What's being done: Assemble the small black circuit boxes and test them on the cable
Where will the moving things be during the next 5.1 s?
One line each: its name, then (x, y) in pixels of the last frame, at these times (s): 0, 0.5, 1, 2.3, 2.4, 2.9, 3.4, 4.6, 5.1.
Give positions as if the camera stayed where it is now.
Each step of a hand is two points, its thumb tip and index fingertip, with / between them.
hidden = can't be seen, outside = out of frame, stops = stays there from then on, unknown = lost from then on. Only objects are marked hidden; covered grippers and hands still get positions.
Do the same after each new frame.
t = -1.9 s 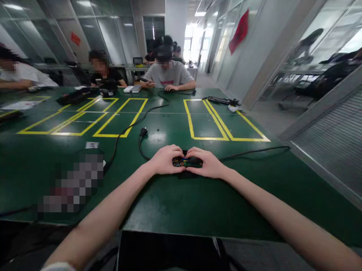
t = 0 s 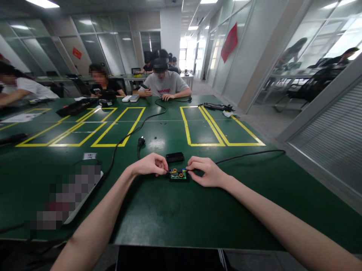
black plastic box base: (179, 179) (179, 179) (180, 175) (181, 176) (181, 176) (181, 176) (181, 176) (184, 175) (183, 172)
black plastic box lid: (175, 157) (175, 157) (175, 157) (175, 157) (175, 157) (180, 161) (181, 166) stops
left hand: (166, 175)/(166, 173) (166, 177)/(167, 176) (169, 173)/(171, 171) (166, 154)/(167, 157) (168, 156)/(168, 154) (175, 168)/(174, 162) (176, 165)/(175, 164) (175, 179)/(176, 171) (182, 173)/(177, 170)
right hand: (189, 171)/(188, 174) (190, 175)/(191, 178) (187, 177)/(192, 172) (188, 164)/(190, 167) (189, 160)/(186, 158) (189, 162)/(183, 158) (188, 169)/(184, 166) (189, 179)/(181, 169) (184, 174)/(180, 166)

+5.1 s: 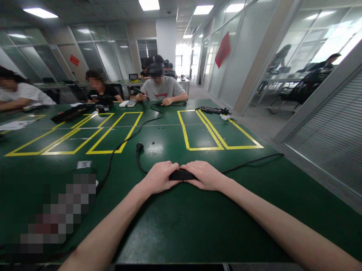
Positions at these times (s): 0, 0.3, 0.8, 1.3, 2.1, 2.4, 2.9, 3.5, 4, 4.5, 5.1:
black plastic box base: (182, 178) (182, 178) (183, 177) (183, 176) (222, 135) (231, 139) (235, 144) (229, 146) (231, 144) (232, 145) (224, 146)
black plastic box lid: (182, 174) (182, 174) (183, 173) (183, 173) (221, 133) (232, 136) (235, 141) (235, 138) (240, 140) (243, 139) (236, 145)
left hand: (181, 179)/(176, 176) (183, 180)/(177, 176) (183, 180)/(181, 174) (181, 179)/(182, 172) (182, 177)/(185, 173) (182, 177)/(183, 177) stops
right hand: (184, 180)/(179, 172) (182, 180)/(180, 173) (183, 179)/(181, 173) (184, 180)/(181, 173) (225, 133)/(228, 139) (226, 139)/(233, 140) (230, 144)/(236, 142) (235, 140)/(235, 140) (229, 144)/(236, 138) (238, 138)/(238, 138) (228, 145)/(230, 142)

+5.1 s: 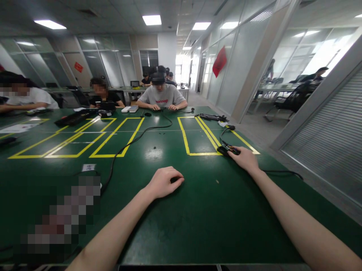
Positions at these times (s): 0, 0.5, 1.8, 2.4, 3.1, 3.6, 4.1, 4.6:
green circuit board with black power cable: (228, 151) (184, 189) (180, 181) (182, 181) (180, 173) (180, 176) (181, 173) (181, 173)
black plastic box base: (223, 151) (183, 195) (183, 195) (183, 195) (183, 195) (184, 181) (183, 177) (182, 176)
black plastic box lid: (234, 151) hidden (180, 170) (182, 166) stops
left hand: (182, 179)/(184, 181) (189, 200)/(179, 187) (183, 202)/(185, 177) (173, 182)/(171, 181) (171, 173)/(171, 176) (174, 179)/(172, 178) (171, 176)/(172, 176) (172, 172)/(171, 176)
right hand: (227, 151)/(229, 148) (185, 198)/(176, 189) (183, 184)/(183, 184) (185, 186)/(180, 177) (191, 171)/(196, 175) (191, 177)/(190, 178) (192, 172)/(191, 174) (191, 174)/(187, 176)

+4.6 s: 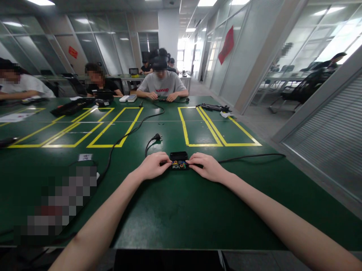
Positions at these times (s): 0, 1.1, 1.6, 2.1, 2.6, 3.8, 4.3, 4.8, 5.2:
black plastic box lid: (179, 155) (180, 160) (178, 159) (178, 160) (179, 159) (182, 165) stops
left hand: (170, 164)/(169, 167) (177, 175)/(178, 152) (177, 175)/(178, 152) (178, 175)/(179, 153) (177, 174)/(178, 158) (176, 170)/(180, 163) (179, 172)/(181, 166) (182, 173)/(181, 165) (182, 173)/(182, 166)
right hand: (189, 166)/(185, 167) (187, 158)/(184, 155) (186, 159)/(189, 159) (187, 160)/(185, 154) (187, 162)/(184, 158) (183, 175)/(179, 163) (185, 173)/(181, 165) stops

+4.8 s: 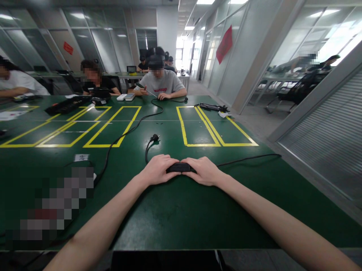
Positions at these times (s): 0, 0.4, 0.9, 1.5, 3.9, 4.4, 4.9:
black plastic box base: (181, 171) (181, 170) (183, 171) (190, 169) hidden (233, 143) (229, 141)
black plastic box lid: (181, 166) (181, 167) (183, 166) (189, 164) hidden (240, 137) (238, 139)
left hand: (180, 173)/(179, 165) (180, 172)/(180, 165) (180, 173)/(182, 157) (181, 168)/(189, 159) (182, 174)/(183, 173) stops
right hand: (182, 172)/(179, 165) (182, 172)/(180, 166) (183, 170)/(181, 163) (186, 159)/(189, 168) unknown

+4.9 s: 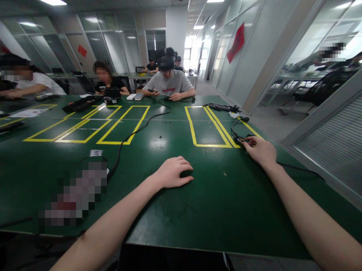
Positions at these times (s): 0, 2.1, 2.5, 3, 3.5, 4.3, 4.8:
green circuit board with black power cable: (243, 142) hidden (191, 180) (194, 168) (191, 168) (190, 169) (190, 165)
black plastic box base: (240, 143) hidden hidden (194, 183) stops
black plastic box lid: (250, 141) hidden hidden hidden (188, 157) stops
left hand: (193, 179)/(192, 173) (192, 177)/(192, 173) (195, 189)/(187, 174) (193, 191)/(190, 167) (188, 169)/(186, 162) (182, 166)/(182, 167) (182, 163)/(181, 165)

